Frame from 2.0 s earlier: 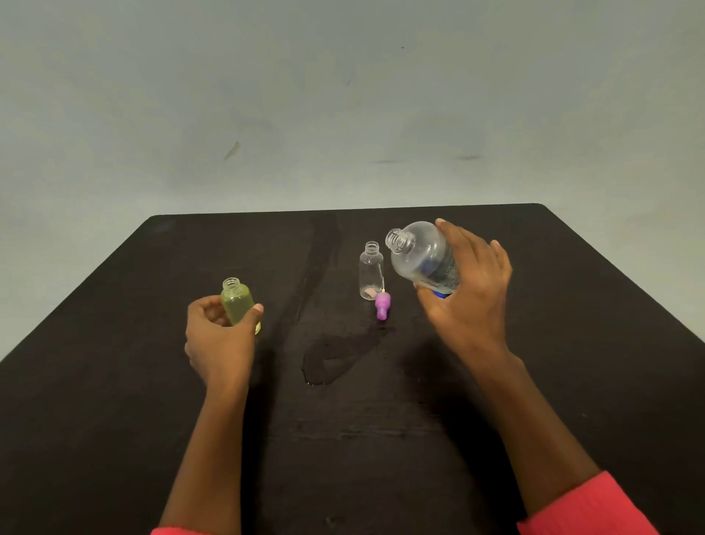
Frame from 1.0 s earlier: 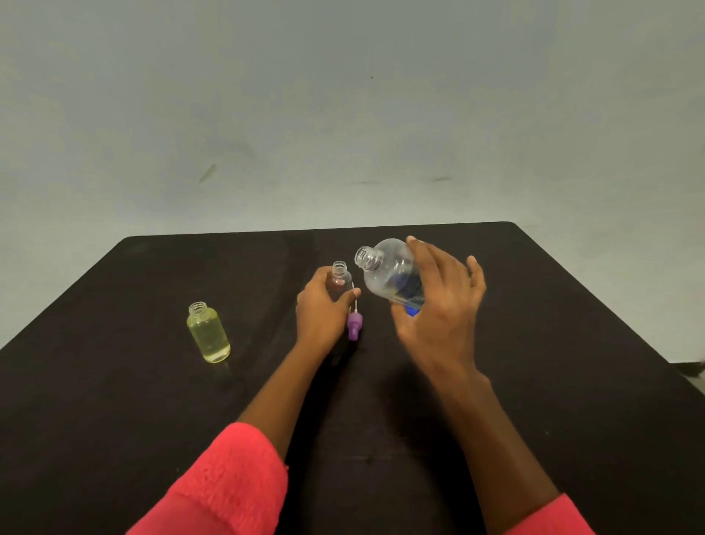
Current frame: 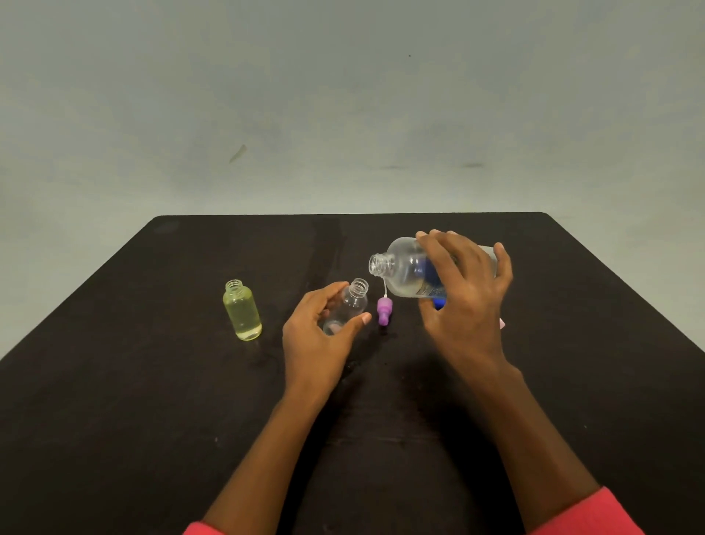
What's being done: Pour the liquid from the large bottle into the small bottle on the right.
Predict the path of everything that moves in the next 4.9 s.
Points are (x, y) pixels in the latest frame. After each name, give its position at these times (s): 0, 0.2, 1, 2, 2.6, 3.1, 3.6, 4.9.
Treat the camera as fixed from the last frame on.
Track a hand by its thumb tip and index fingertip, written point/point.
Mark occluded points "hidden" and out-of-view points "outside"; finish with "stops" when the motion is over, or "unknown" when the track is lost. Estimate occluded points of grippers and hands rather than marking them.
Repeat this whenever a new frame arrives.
right hand: (427, 290)/(426, 232) (430, 293)/(422, 235) (437, 296)/(415, 238) (441, 291)/(418, 236) stops

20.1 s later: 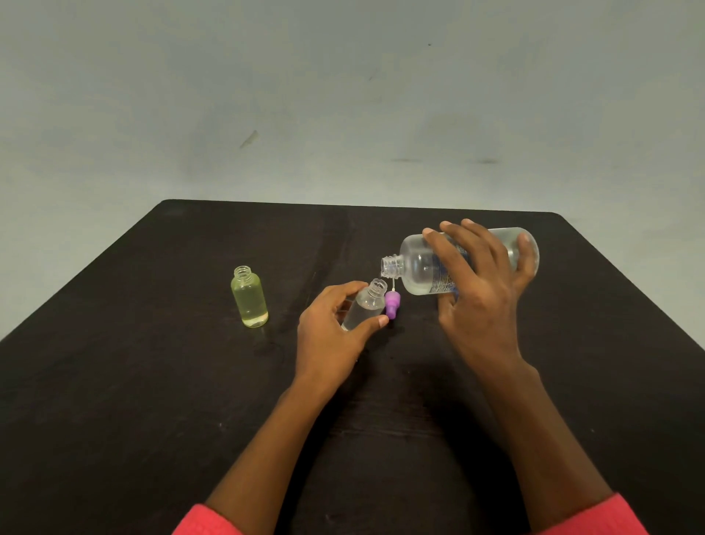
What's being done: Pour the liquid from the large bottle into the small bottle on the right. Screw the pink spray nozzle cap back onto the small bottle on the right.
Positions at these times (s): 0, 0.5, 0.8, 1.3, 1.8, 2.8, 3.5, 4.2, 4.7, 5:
large clear bottle with blue label: (459, 260) (460, 260) (460, 260) (461, 260) (460, 260) (451, 265) (458, 261) (456, 275) stops
small clear bottle: (365, 307) (365, 307) (364, 307) (364, 306) (365, 306) (364, 306) (360, 305) (331, 294) (317, 291) (316, 291)
left hand: (387, 318)/(373, 283) (387, 318)/(372, 282) (387, 318)/(373, 283) (386, 318)/(371, 281) (386, 319)/(371, 281) (388, 317)/(373, 281) (384, 315)/(370, 279) (350, 296)/(332, 270) (336, 291)/(315, 268) (334, 292)/(311, 269)
right hand: (459, 284)/(436, 226) (459, 284)/(436, 226) (461, 284)/(437, 226) (460, 285)/(437, 226) (459, 284)/(437, 225) (444, 291)/(433, 228) (426, 279)/(476, 229) (422, 280)/(475, 238) (432, 272)/(484, 236) (433, 269)/(501, 234)

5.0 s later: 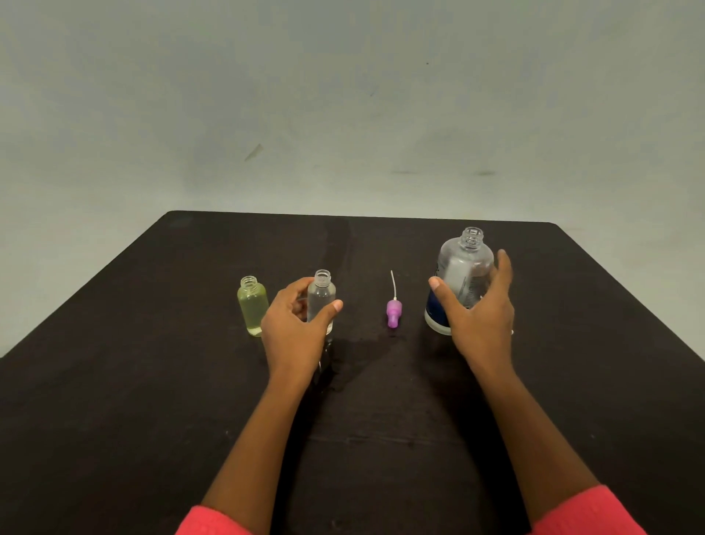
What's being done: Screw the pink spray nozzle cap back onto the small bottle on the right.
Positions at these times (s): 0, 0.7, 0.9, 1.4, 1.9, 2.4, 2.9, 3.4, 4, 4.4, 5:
small clear bottle: (321, 301) (309, 303) (308, 302) (310, 302) (310, 302) (310, 302) (321, 300) (332, 303) (349, 311) (360, 314) (362, 317)
pink spray nozzle cap: hidden (491, 315) (491, 315) (491, 315) (497, 318) (539, 255) (516, 254) (431, 274) (399, 287) (388, 294) (387, 299)
left hand: (338, 302)/(316, 279) (326, 302)/(306, 282) (325, 301)/(305, 282) (326, 300)/(306, 281) (332, 301)/(300, 278) (328, 300)/(308, 284) (340, 300)/(318, 279) (353, 306)/(332, 280) (370, 318)/(350, 285) (383, 314)/(364, 288) (383, 319)/(364, 290)
right hand: (434, 279)/(499, 245) (526, 267)/(528, 256) (522, 275)/(527, 263) (496, 307)/(515, 291) (490, 322)/(503, 299) (531, 250)/(547, 243) (496, 252)/(514, 232) (422, 283)/(440, 251) (396, 296)/(407, 255) (382, 306)/(397, 259) (385, 310)/(377, 276)

